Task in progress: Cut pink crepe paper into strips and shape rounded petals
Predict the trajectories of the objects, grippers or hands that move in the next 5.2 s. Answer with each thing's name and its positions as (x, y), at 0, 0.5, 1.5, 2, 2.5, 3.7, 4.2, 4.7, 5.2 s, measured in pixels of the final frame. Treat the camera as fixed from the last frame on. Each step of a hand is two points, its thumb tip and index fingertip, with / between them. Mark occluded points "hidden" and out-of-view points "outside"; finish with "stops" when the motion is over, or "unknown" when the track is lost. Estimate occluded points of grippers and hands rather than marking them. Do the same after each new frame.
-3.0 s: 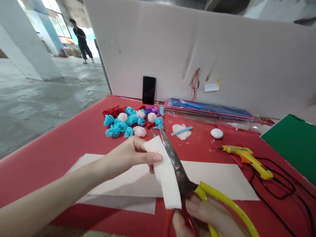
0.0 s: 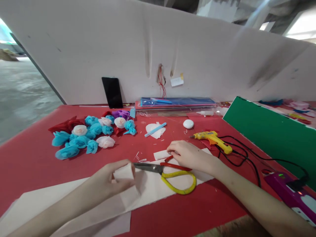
folded pale pink crepe paper strip: hidden (134, 190) (130, 193) (131, 193) (131, 193) (130, 188) (127, 184) (133, 174) (138, 178)
small pale pink paper offcut: (162, 155) (162, 155) (164, 155) (175, 154) hidden (180, 150) stops
right hand: (173, 151)/(169, 156) (174, 154)/(172, 159) (170, 158)/(164, 161) (182, 152)/(180, 160) (184, 151)/(176, 157) unknown

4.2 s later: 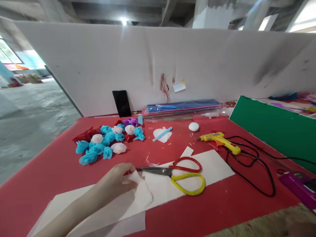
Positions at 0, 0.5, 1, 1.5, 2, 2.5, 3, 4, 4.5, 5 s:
folded pale pink crepe paper strip: (141, 186) (145, 175) (150, 179) (148, 185) (151, 183) (151, 179) (149, 206) (154, 194) (153, 193) (151, 190)
left hand: (132, 181)/(133, 178) (142, 172)/(139, 178) (143, 181)/(143, 182) (140, 190)/(142, 185) (143, 185)/(146, 187) (148, 181)/(144, 189) (140, 195)/(156, 195) (147, 201)/(149, 220) (149, 196)/(144, 221) (140, 197)/(148, 201)

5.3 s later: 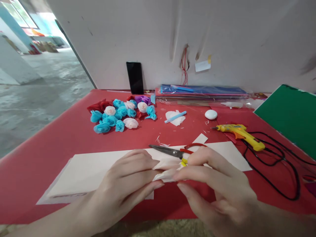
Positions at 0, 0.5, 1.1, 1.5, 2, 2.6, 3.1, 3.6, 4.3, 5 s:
folded pale pink crepe paper strip: (167, 171) (166, 171) (167, 172) (167, 173) (164, 160) (161, 159) (160, 161) (158, 159) (157, 159) (160, 160)
left hand: (152, 178)/(163, 181) (154, 174)/(166, 178) (154, 173)/(165, 179) (153, 173)/(165, 177) (150, 170)/(164, 156) (148, 155)/(162, 146) (150, 154)/(164, 149) (151, 156)/(159, 156) (155, 163)/(160, 148) (159, 169)/(163, 150)
right hand: (184, 178)/(174, 180) (184, 174)/(176, 178) (179, 171)/(170, 172) (176, 173)/(171, 173) (174, 179)/(174, 190) (173, 175)/(171, 182) (174, 179)/(168, 181) (172, 183)/(166, 181) (178, 179)/(171, 175) (162, 174)/(175, 197)

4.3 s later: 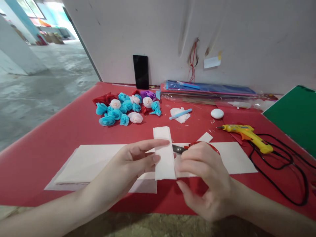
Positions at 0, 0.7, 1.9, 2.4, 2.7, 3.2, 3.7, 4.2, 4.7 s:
folded pale pink crepe paper strip: (164, 154) (167, 156) (158, 181) (167, 164) (164, 164) (163, 164) (163, 162) (169, 168) (172, 168)
left hand: (162, 158)/(166, 143) (165, 164)/(170, 146) (167, 151)/(176, 182) (170, 154)/(176, 162) (167, 152)/(165, 162) (173, 163)/(173, 162) (170, 174)/(174, 167) (175, 170)/(170, 163) (176, 172)/(172, 169)
right hand: (184, 175)/(179, 172) (168, 170)/(181, 193) (159, 196)/(166, 211) (167, 177)/(172, 196) (171, 165)/(175, 190) (178, 173)/(171, 156) (174, 168)/(174, 169) (173, 178)/(173, 177) (177, 168)/(179, 170)

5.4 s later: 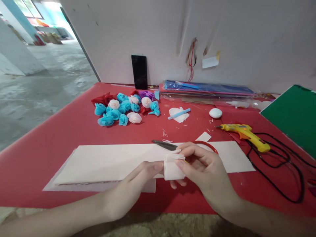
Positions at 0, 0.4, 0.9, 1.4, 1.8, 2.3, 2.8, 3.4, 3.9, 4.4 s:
folded pale pink crepe paper strip: (174, 167) (172, 168) (171, 169) (171, 177) (176, 164) (173, 170) (170, 181) (164, 167) (167, 158) (166, 151)
left hand: (164, 162)/(179, 184) (173, 168)/(167, 192) (171, 168)/(173, 193) (175, 178)/(172, 205) (173, 165)/(169, 193) (180, 185)/(180, 205) (185, 197)/(170, 230) (178, 176)/(176, 201) (168, 160)/(164, 172) (162, 150)/(163, 165)
right hand: (176, 162)/(182, 165) (174, 163)/(179, 167) (172, 164)/(177, 161) (169, 160)/(171, 169) (178, 149)/(176, 158) (175, 153)/(174, 162) (168, 161)/(168, 170) (167, 166)/(173, 171) (170, 166)/(175, 169) (174, 158)/(178, 163)

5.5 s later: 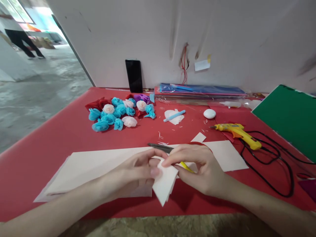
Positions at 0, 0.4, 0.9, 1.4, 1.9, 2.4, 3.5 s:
scissors with red and yellow handles: (181, 153) (181, 153) (181, 153) (181, 153) (182, 154) (188, 139) (187, 153)
folded pale pink crepe paper strip: (164, 181) (161, 170) (161, 162) (164, 156) (155, 151) (149, 123) (156, 120)
left hand: (161, 166)/(169, 161) (164, 166)/(163, 160) (160, 168)/(168, 163) (149, 162)/(165, 158) (156, 149)/(157, 159) (150, 120)/(152, 128) (159, 116)/(163, 127)
right hand: (175, 166)/(163, 169) (165, 175)/(170, 158) (172, 165)/(174, 168) (177, 156)/(174, 159) (194, 159)/(182, 158) (178, 153)/(174, 159) (188, 168)/(180, 165)

